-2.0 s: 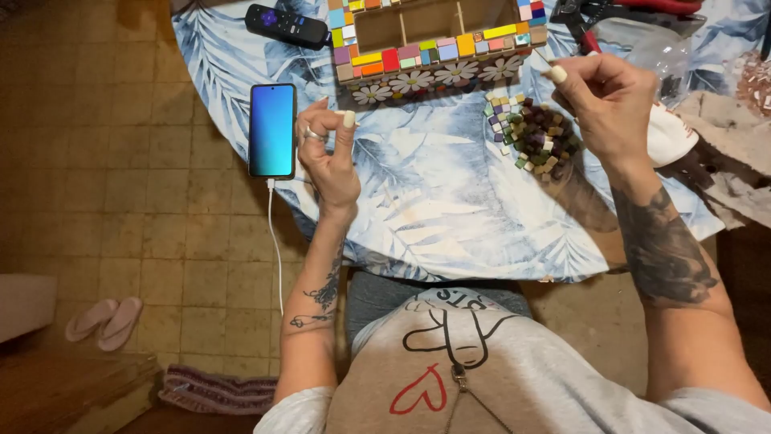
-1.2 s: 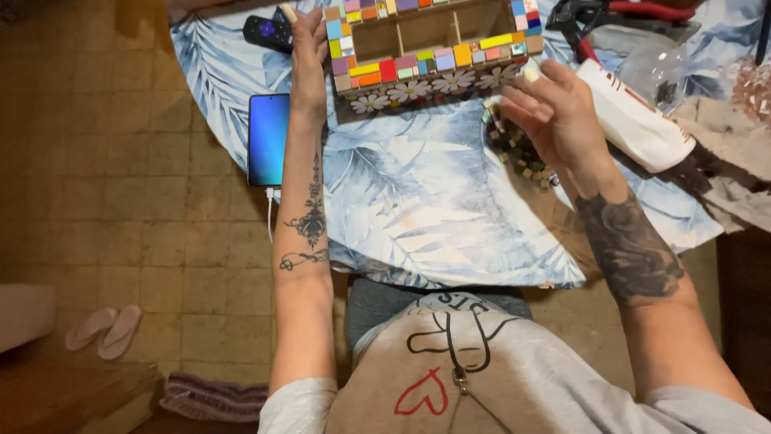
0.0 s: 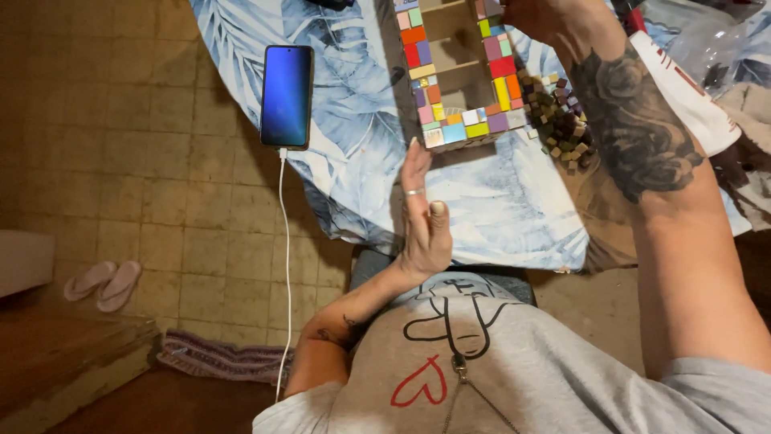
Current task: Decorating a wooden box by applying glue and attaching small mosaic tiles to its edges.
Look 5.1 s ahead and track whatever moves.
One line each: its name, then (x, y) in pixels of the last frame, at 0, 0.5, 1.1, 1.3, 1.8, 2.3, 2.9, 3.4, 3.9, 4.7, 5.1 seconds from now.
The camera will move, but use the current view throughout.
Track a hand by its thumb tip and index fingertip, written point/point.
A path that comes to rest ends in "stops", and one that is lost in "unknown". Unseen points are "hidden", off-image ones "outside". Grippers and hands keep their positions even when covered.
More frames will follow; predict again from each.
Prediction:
mosaic-tiled wooden box: (458, 63) (464, 63) (462, 41) (470, 31) (465, 27) (465, 27) (460, 38) (474, 34) (493, 37) (518, 51) (528, 55)
left hand: (439, 207)/(412, 147) (458, 193)/(436, 140) (479, 172)/(488, 143) (479, 168)/(490, 138) (482, 164)/(486, 136) (475, 150)/(457, 109) outside outside outside outside outside

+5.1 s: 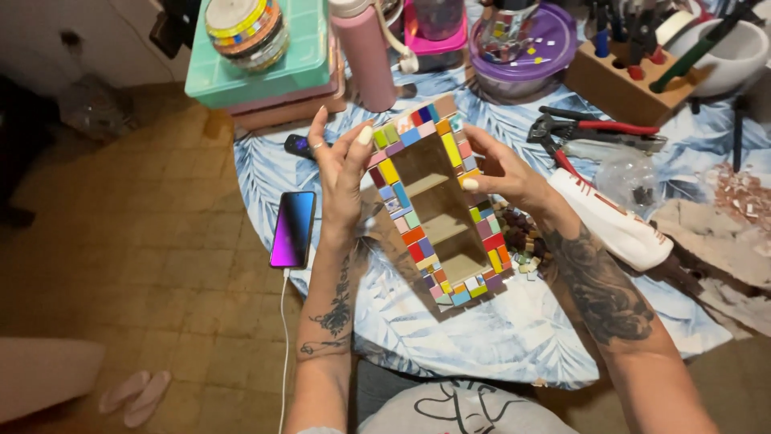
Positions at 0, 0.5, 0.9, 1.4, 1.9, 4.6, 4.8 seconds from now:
mosaic-tiled wooden box: (438, 205) (445, 208) (453, 199) (453, 203) (450, 203) (437, 193) (436, 191)
left hand: (366, 140)/(319, 111) (381, 148)/(331, 105) (407, 107)/(388, 65) (405, 115)/(390, 64) (402, 120)/(389, 70) unknown
right hand: (461, 192)/(447, 127) (474, 140)/(466, 90) (502, 140)/(500, 96) (496, 148)/(504, 92) (497, 149)/(507, 99) (466, 161)/(462, 164) (464, 157)/(458, 155)

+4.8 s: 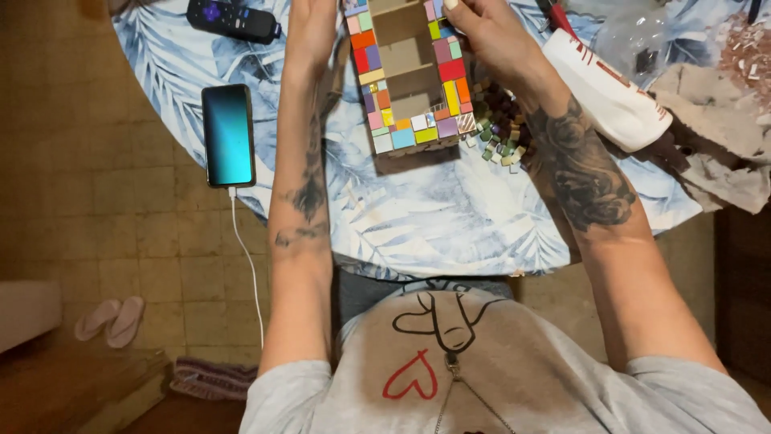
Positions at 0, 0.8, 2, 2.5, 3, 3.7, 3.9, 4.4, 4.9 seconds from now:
mosaic-tiled wooden box: (407, 60) (382, 77) (344, 83) (367, 65) (378, 66) (379, 56) (391, 49) (386, 48) (383, 41)
right hand: (446, 1)/(437, 1) (436, 23)/(397, 10) (387, 70)/(420, 37) (362, 98)/(427, 64) (391, 126)/(434, 72) (481, 49)/outside (491, 51)/outside outside outside

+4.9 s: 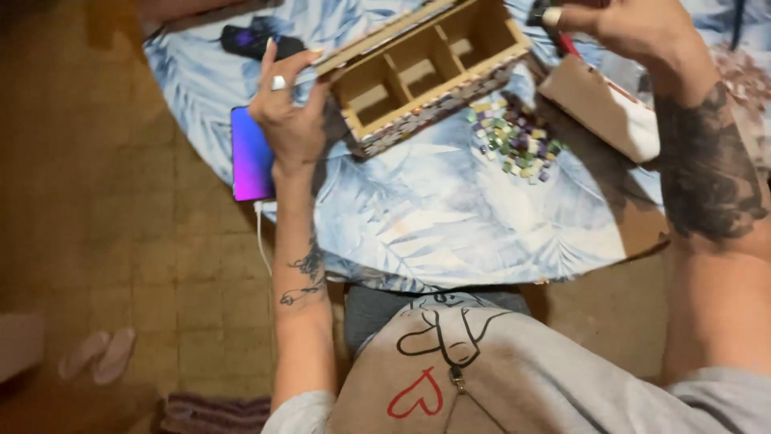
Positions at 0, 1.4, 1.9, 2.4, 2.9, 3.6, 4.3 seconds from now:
mosaic-tiled wooden box: (428, 72) (404, 80) (380, 95) (385, 93) (404, 86) (405, 81) (392, 94)
white glue bottle: (600, 108) outside outside outside outside outside outside
left hand: (327, 70)/(316, 57) (321, 74)/(306, 57) (311, 85)/(299, 64) (312, 81)/(305, 62) (313, 99)/(301, 59) (311, 79)/(305, 55) (312, 83)/(301, 61)
right hand: (555, 25)/outside outside outside (283, 15)/outside outside outside outside

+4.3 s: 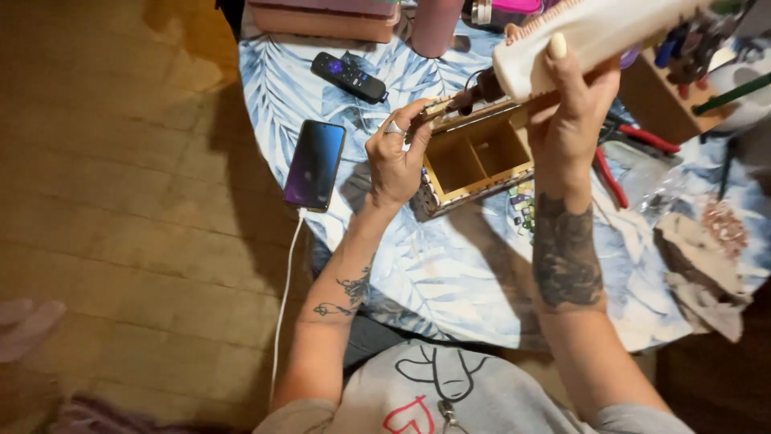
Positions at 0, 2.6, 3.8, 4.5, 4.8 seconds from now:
mosaic-tiled wooden box: (494, 151) (489, 145) (506, 151) stops
white glue bottle: (590, 39) hidden (675, 52) (716, 48) (722, 51)

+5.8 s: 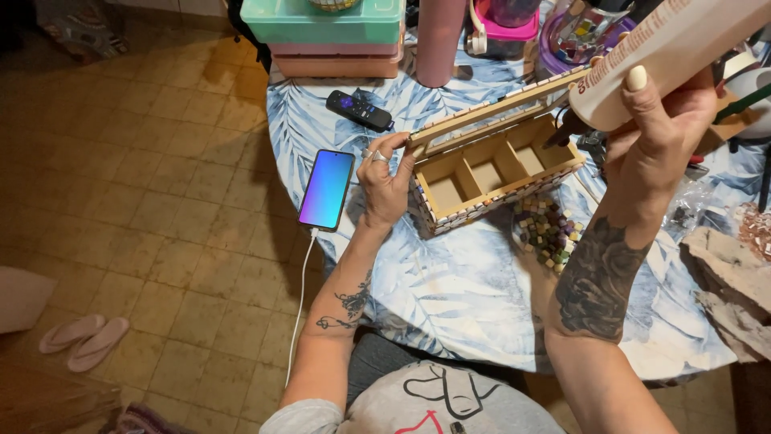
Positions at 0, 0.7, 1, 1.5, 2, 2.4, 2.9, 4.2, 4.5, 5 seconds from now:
white glue bottle: (669, 51) (657, 54) (658, 55) (656, 54) (662, 49) (702, 12) (696, 11) (680, 13) (674, 25) (574, 45)
right hand: (632, 78)/(673, 32) (615, 86)/(668, 28) (612, 88)/(667, 30) (614, 86)/(667, 28) (614, 88)/(671, 28) (608, 74)/(664, 38) (618, 70)/(664, 31) (619, 68)/(665, 7) (626, 70)/(669, 17) (554, 80)/(599, 3)

